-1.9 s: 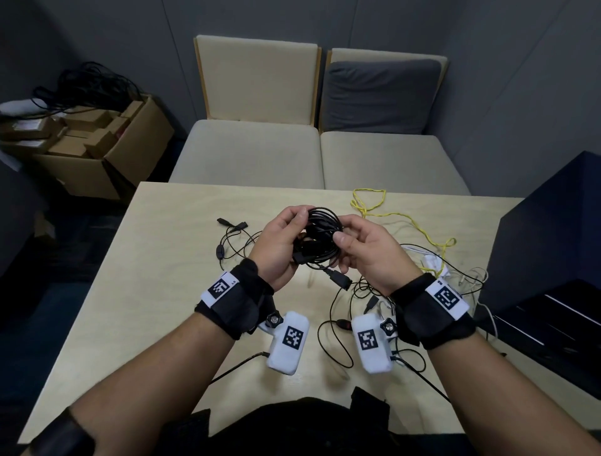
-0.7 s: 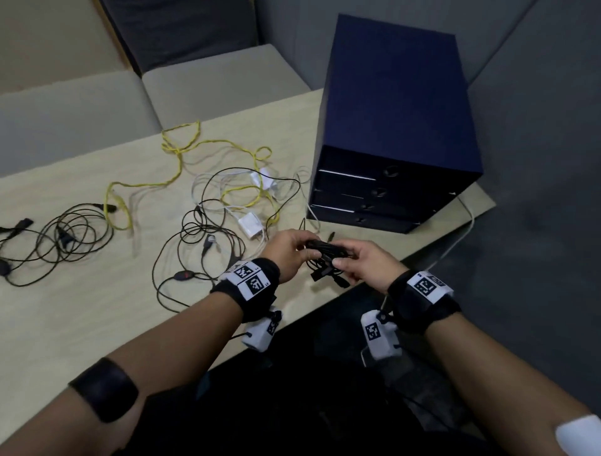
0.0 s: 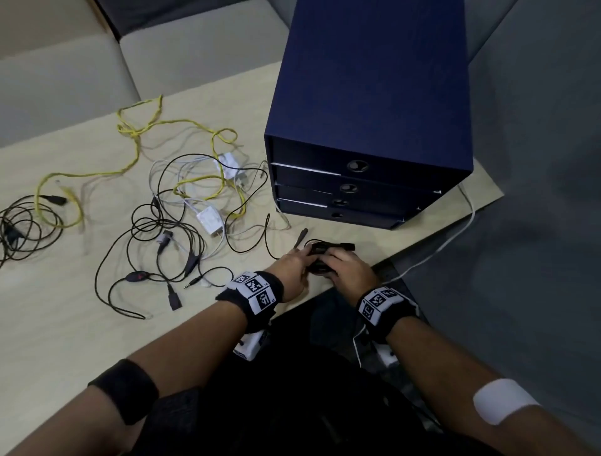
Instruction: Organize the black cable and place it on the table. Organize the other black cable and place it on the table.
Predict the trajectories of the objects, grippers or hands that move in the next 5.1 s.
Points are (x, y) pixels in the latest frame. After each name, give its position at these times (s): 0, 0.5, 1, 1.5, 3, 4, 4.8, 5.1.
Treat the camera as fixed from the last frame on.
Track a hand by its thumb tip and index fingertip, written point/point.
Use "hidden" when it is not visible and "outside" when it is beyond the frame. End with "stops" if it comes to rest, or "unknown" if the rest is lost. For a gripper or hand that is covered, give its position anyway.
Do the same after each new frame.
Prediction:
coiled black cable: (321, 257) (321, 257) (321, 257) (305, 262) stops
black cable with splitter: (152, 256) (152, 256) (152, 256) (152, 256) (138, 249) (35, 193) outside outside
left hand: (304, 274)/(319, 254) (300, 268)/(313, 255) (298, 262)/(317, 253) (258, 238)/(273, 232) (30, 258)/(45, 251) outside outside outside
right hand: (326, 275)/(319, 258) (326, 266)/(327, 251) (327, 260)/(331, 245) (294, 234)/(299, 230) (94, 252)/(100, 221) outside (162, 235)/(168, 235) outside

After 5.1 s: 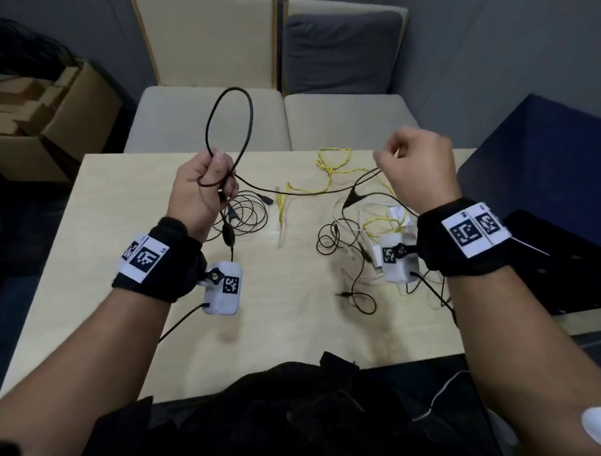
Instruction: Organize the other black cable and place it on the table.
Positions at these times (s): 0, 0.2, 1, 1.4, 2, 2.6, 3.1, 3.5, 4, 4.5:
black cable with splitter: (272, 188) (272, 188) (256, 236) (277, 233) (336, 212) (287, 241) (273, 245) (272, 237) (294, 224) (333, 150)
left hand: (222, 152)/(229, 171) (224, 153)/(233, 174) (230, 200)/(223, 165) (280, 200)/(277, 196) (301, 209)/(303, 205) (194, 245)/(194, 245) (202, 273)/(202, 274) (224, 256)/(218, 243) (287, 201)/(295, 203) (278, 115)/(292, 138)
right hand: (381, 150)/(384, 160) (356, 115)/(370, 120) (302, 212)/(296, 201) (280, 201)/(286, 200) (391, 150)/(397, 167) (291, 269)/(283, 265) (297, 289)/(286, 290) (269, 249)/(261, 248) (306, 196)/(295, 187) (350, 176)/(361, 190)

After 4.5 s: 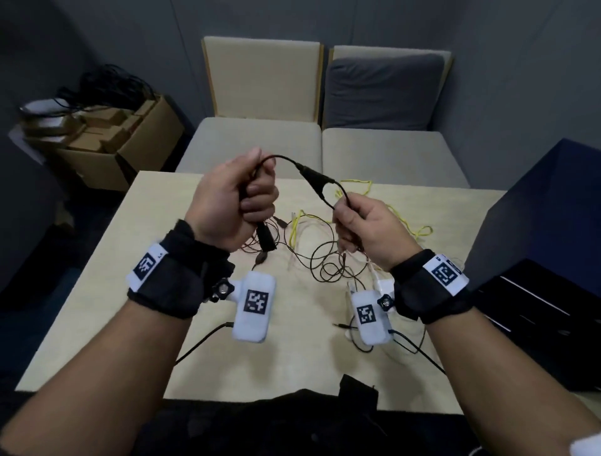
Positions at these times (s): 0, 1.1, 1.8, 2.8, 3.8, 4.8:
black cable with splitter: (308, 183) (281, 232) (301, 226) (320, 221) (315, 228) (299, 185)
left hand: (260, 152)/(267, 171) (259, 196)/(244, 171) (299, 216)/(298, 181) (332, 210)/(334, 184) (323, 213)/(327, 189) (299, 166)/(298, 142)
right hand: (332, 207)/(340, 221) (305, 263)/(316, 271) (307, 237)/(316, 246) (317, 213)/(316, 223) (331, 202)/(335, 210) (321, 215)/(325, 229)

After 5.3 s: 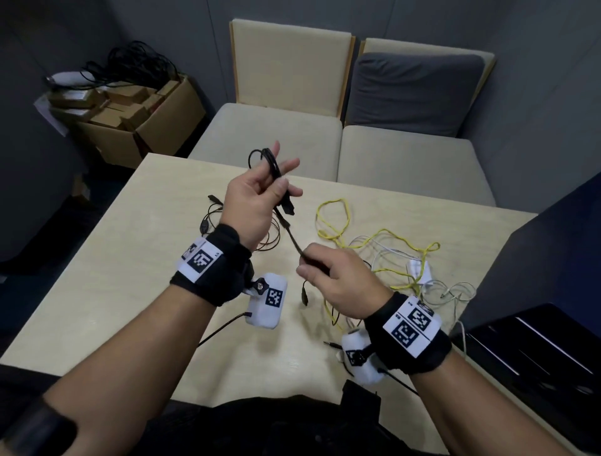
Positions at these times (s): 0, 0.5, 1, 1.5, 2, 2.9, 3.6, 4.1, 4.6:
black cable with splitter: (280, 193) (308, 223) (311, 201) (306, 202) (302, 205) (277, 219) (271, 217) (266, 224) (263, 239)
yellow cable: (366, 240) (366, 240) (366, 240) (352, 244) (350, 244) (361, 237) (348, 253) (337, 248) (337, 248)
left hand: (283, 182)/(269, 144) (311, 217)/(334, 210) (294, 190)/(310, 194) (285, 187)/(297, 192) (281, 190)/(291, 195) (255, 204)/(267, 209) (252, 204)/(263, 207) (249, 215)/(251, 221) (243, 231)/(245, 237)
right hand: (298, 265)/(308, 271) (327, 202)/(334, 209) (339, 214)/(341, 220) (330, 269)/(338, 264) (318, 274)/(321, 256) (408, 219)/(399, 232) (351, 275)/(350, 292) (330, 274)/(309, 267) (329, 273)/(330, 256)

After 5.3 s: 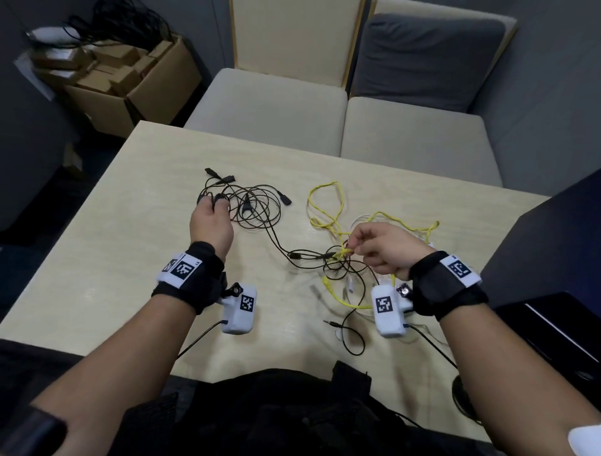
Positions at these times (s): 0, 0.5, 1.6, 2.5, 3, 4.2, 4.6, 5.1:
black cable with splitter: (268, 230) (277, 234) (305, 257) (295, 241) (293, 240) (298, 269) (303, 254) (314, 282)
yellow cable: (343, 243) (350, 229) (348, 227) (347, 228) (345, 227) (352, 232) (346, 232) (338, 239)
left hand: (223, 199)/(226, 212) (247, 202)/(236, 210) (306, 255)/(296, 261) (297, 233)/(291, 238) (288, 226)/(283, 231) (309, 260)/(294, 257) (315, 238)/(301, 223) (327, 278)/(326, 281)
right hand: (361, 252)/(355, 245) (366, 232)/(367, 223) (370, 226)/(375, 217) (364, 225)/(358, 229) (367, 235)/(356, 230) (368, 215)/(367, 226) (350, 233)/(350, 238) (334, 246)/(331, 243)

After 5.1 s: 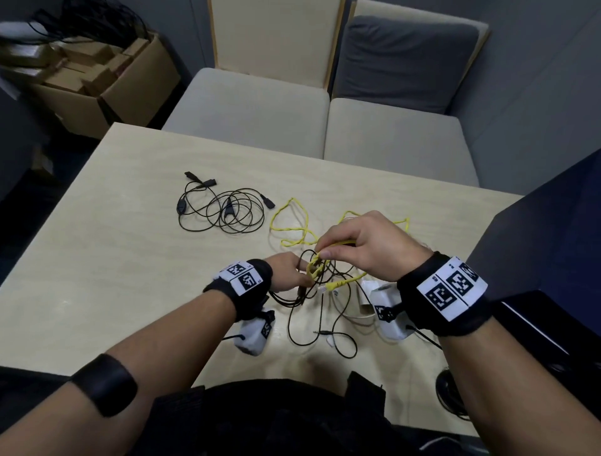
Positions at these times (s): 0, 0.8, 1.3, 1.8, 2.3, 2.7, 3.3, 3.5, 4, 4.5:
black cable with splitter: (299, 287) (316, 264) (294, 292) (306, 289) (308, 274) (308, 266) stops
yellow cable: (321, 244) (342, 247) (334, 240) (334, 243) (338, 248) (336, 236) (336, 241) (338, 242) (337, 226) (344, 220)
left hand: (312, 282)/(310, 286) (317, 260)/(318, 249) (311, 279)/(291, 280) (316, 253)/(316, 279) (318, 260)/(308, 267) (319, 249)/(306, 259) (308, 242)/(308, 248) (304, 239)/(304, 244) (305, 241)/(308, 246) (299, 240)/(298, 245)
right hand: (317, 252)/(314, 249) (348, 257)/(344, 256) (353, 230)/(351, 232) (349, 236)/(347, 237) (351, 251)/(350, 250) (336, 248)/(334, 247) (334, 264)/(338, 244) (342, 271)/(339, 274) (351, 240)/(346, 250) (360, 236)/(358, 246)

